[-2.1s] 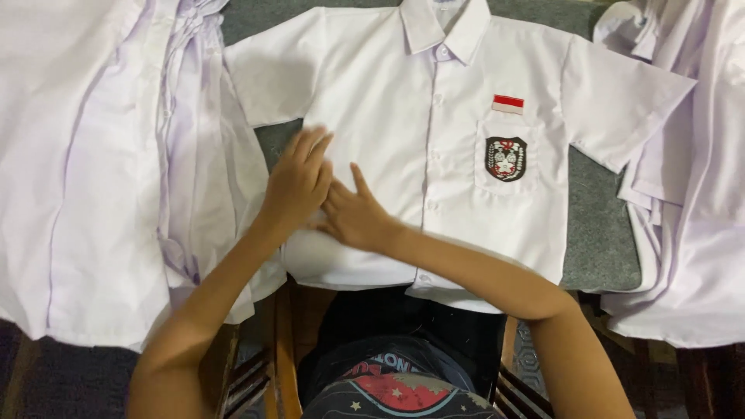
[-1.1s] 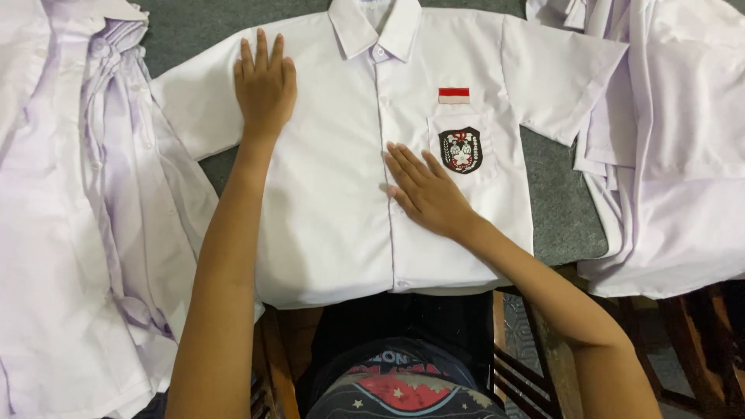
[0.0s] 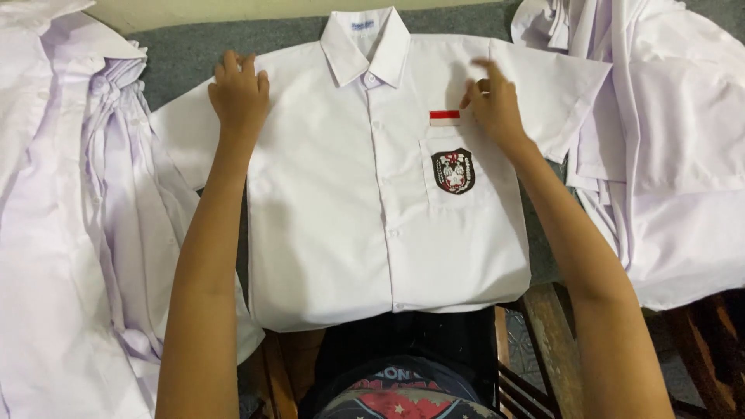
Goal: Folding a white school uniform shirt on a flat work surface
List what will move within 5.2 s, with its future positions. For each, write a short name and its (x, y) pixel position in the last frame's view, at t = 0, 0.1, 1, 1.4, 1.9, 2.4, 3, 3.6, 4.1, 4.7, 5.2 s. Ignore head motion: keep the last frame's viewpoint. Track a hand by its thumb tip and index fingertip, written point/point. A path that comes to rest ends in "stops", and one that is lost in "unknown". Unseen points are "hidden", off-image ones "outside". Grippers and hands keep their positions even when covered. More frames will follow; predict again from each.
white school uniform shirt with pocket badge: (382, 180) (382, 180) (383, 181) (389, 182) (383, 195) (386, 210) (384, 206) (337, 236) (350, 233) (336, 9) (372, 101)
left hand: (259, 73)/(252, 58) (260, 70)/(248, 55) (257, 46)/(243, 51) (201, 38)/(194, 52) (110, 144)/(104, 149) (166, 218)/(148, 237) (367, 82)/(337, 41) (211, 182)/(222, 161) (210, 158)/(203, 148) outside (199, 144)/(187, 139)
right hand: (470, 82)/(470, 62) (475, 65)/(487, 37) (517, 201)/(526, 211) (544, 155)/(543, 162) (521, 80)/(531, 83) (492, 115)/(517, 130) (512, 232)/(530, 192) (466, 281)/(497, 209) (485, 231)/(489, 214) (574, 20)/outside (507, 129)/(500, 115)

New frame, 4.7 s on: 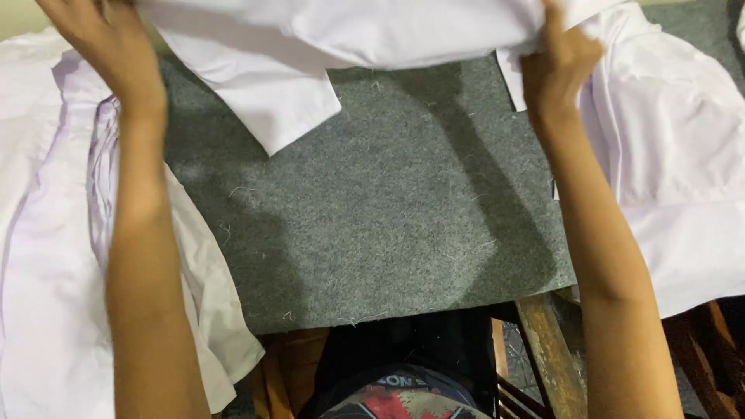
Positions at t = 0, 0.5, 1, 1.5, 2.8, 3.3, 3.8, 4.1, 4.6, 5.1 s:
white school uniform shirt with pocket badge: (332, 35) (367, 118) (385, 172) (383, 173) (377, 175) (382, 178) (375, 188) stops
left hand: (159, 30)/outside (203, 161)/(192, 156) (240, 325)/(218, 309) (256, 305)/(244, 291) (224, 297)/(208, 295) (208, 301)/(186, 296) (209, 319)/(186, 304) (275, 279)/(274, 259) (276, 252)/(275, 219) (322, 313)/(346, 285)
right hand: (552, 42)/outside (496, 142)/(488, 129) (535, 250)/(529, 242) (492, 282)/(474, 261) (571, 242)/(596, 223) (592, 246)/(603, 237) (575, 274)/(585, 252) (468, 309)/(455, 290) (467, 322)/(469, 323) (478, 240)/(463, 235)

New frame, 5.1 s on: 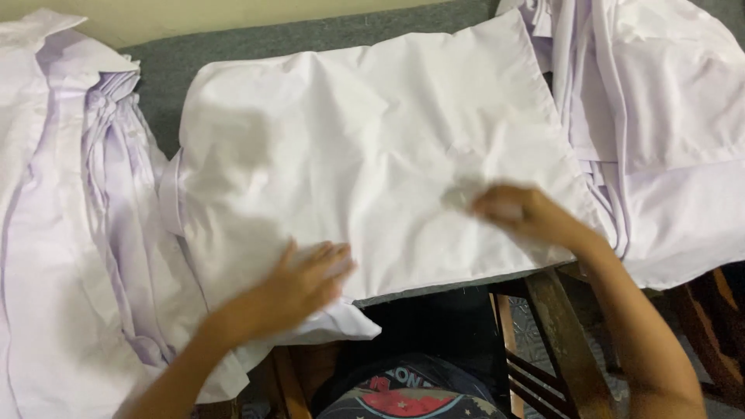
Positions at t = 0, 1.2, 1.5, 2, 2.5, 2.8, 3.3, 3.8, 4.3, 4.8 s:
white school uniform shirt with pocket badge: (378, 169) (373, 155) (395, 173) (381, 172) (377, 160) stops
left hand: (328, 297)/(352, 268) (187, 52)/(140, 3) (230, 43)/(202, 45) (286, 61)/(275, 43) (264, 58)/(246, 35) (268, 56)/(243, 32) (258, 54)/(246, 32) (250, 49)/(244, 30) stops
right hand: (483, 215)/(468, 211) outside/(478, 10) (462, 35)/(476, 28) (445, 41)/(432, 31) (257, 54)/(248, 40) (258, 46)/(253, 29) (291, 42)/(288, 31) (351, 83)/(337, 62) (466, 44)/(466, 31) (494, 26)/(489, 15)

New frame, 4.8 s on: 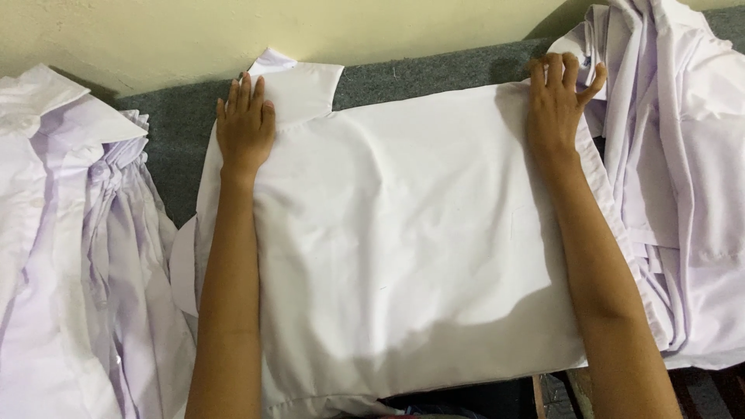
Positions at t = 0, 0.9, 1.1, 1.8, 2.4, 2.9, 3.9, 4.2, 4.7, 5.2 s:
left hand: (266, 102)/(260, 78) (266, 102)/(261, 78) (270, 103)/(264, 79) (269, 102)/(263, 78) (270, 104)/(262, 80) (269, 104)/(262, 81) (519, 184)/(520, 147) (470, 141)/(460, 103) (462, 141)/(451, 104) (459, 139)/(449, 101)
right hand: (537, 80)/(533, 68) (486, 88)/(480, 63) (458, 123)/(460, 90) (519, 208)/(508, 182) (485, 245)/(472, 211) (629, 206)/(632, 176) (575, 178)/(588, 151) (494, 143)/(482, 115) (517, 93)/(525, 69) (509, 95)/(526, 61)

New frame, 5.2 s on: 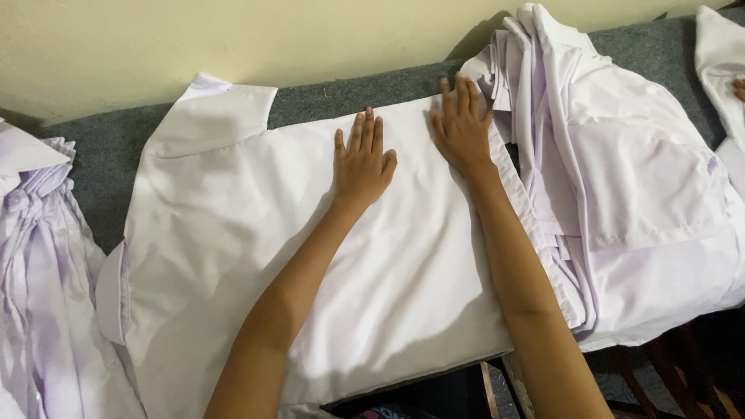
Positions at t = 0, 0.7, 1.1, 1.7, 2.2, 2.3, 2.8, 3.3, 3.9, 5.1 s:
left hand: (391, 151)/(379, 118) (391, 151)/(378, 117) (395, 154)/(381, 120) (393, 155)/(380, 122) (391, 154)/(386, 121) (411, 173)/(415, 141) (459, 226)/(470, 196) (459, 225)/(470, 195) (458, 225)/(469, 195) (487, 347)/(498, 303)
right hand: (430, 110)/(443, 80) (438, 109)/(443, 88) (414, 193)/(416, 163) (495, 246)/(498, 216) (511, 279)/(520, 241) (516, 275)/(524, 245) (498, 293)/(505, 258) (443, 360)/(439, 317) (477, 320)/(477, 282) (523, 291)/(520, 258)

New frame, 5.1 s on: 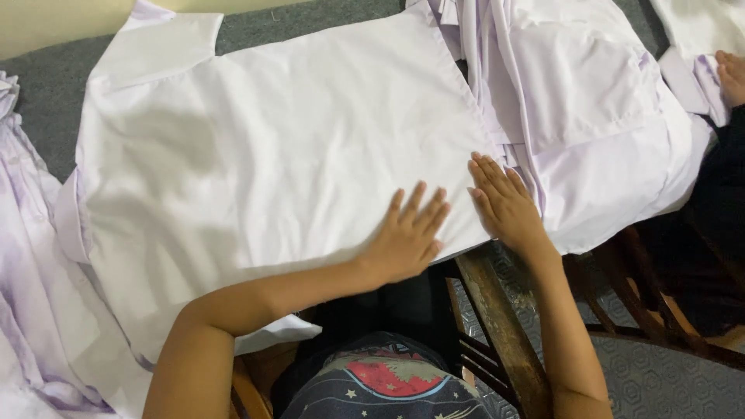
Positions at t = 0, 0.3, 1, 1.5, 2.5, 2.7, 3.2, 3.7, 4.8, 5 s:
left hand: (438, 244)/(448, 205) (446, 277)/(465, 238) (452, 291)/(457, 241) (310, 230)/(301, 191) (141, 222)/(115, 193) (144, 222)/(116, 196) (142, 221)/(120, 195) (96, 234)/(94, 200) (94, 232)/(75, 197) (95, 230)/(69, 197)
right hand: (471, 192)/(469, 164) (520, 190)/(500, 169) (489, 198)/(480, 185) (383, 217)/(362, 203) (221, 223)/(197, 188) (223, 244)/(203, 201) (243, 304)/(226, 305) (180, 297)/(151, 260) (200, 229)/(172, 210) (202, 210)/(186, 202)

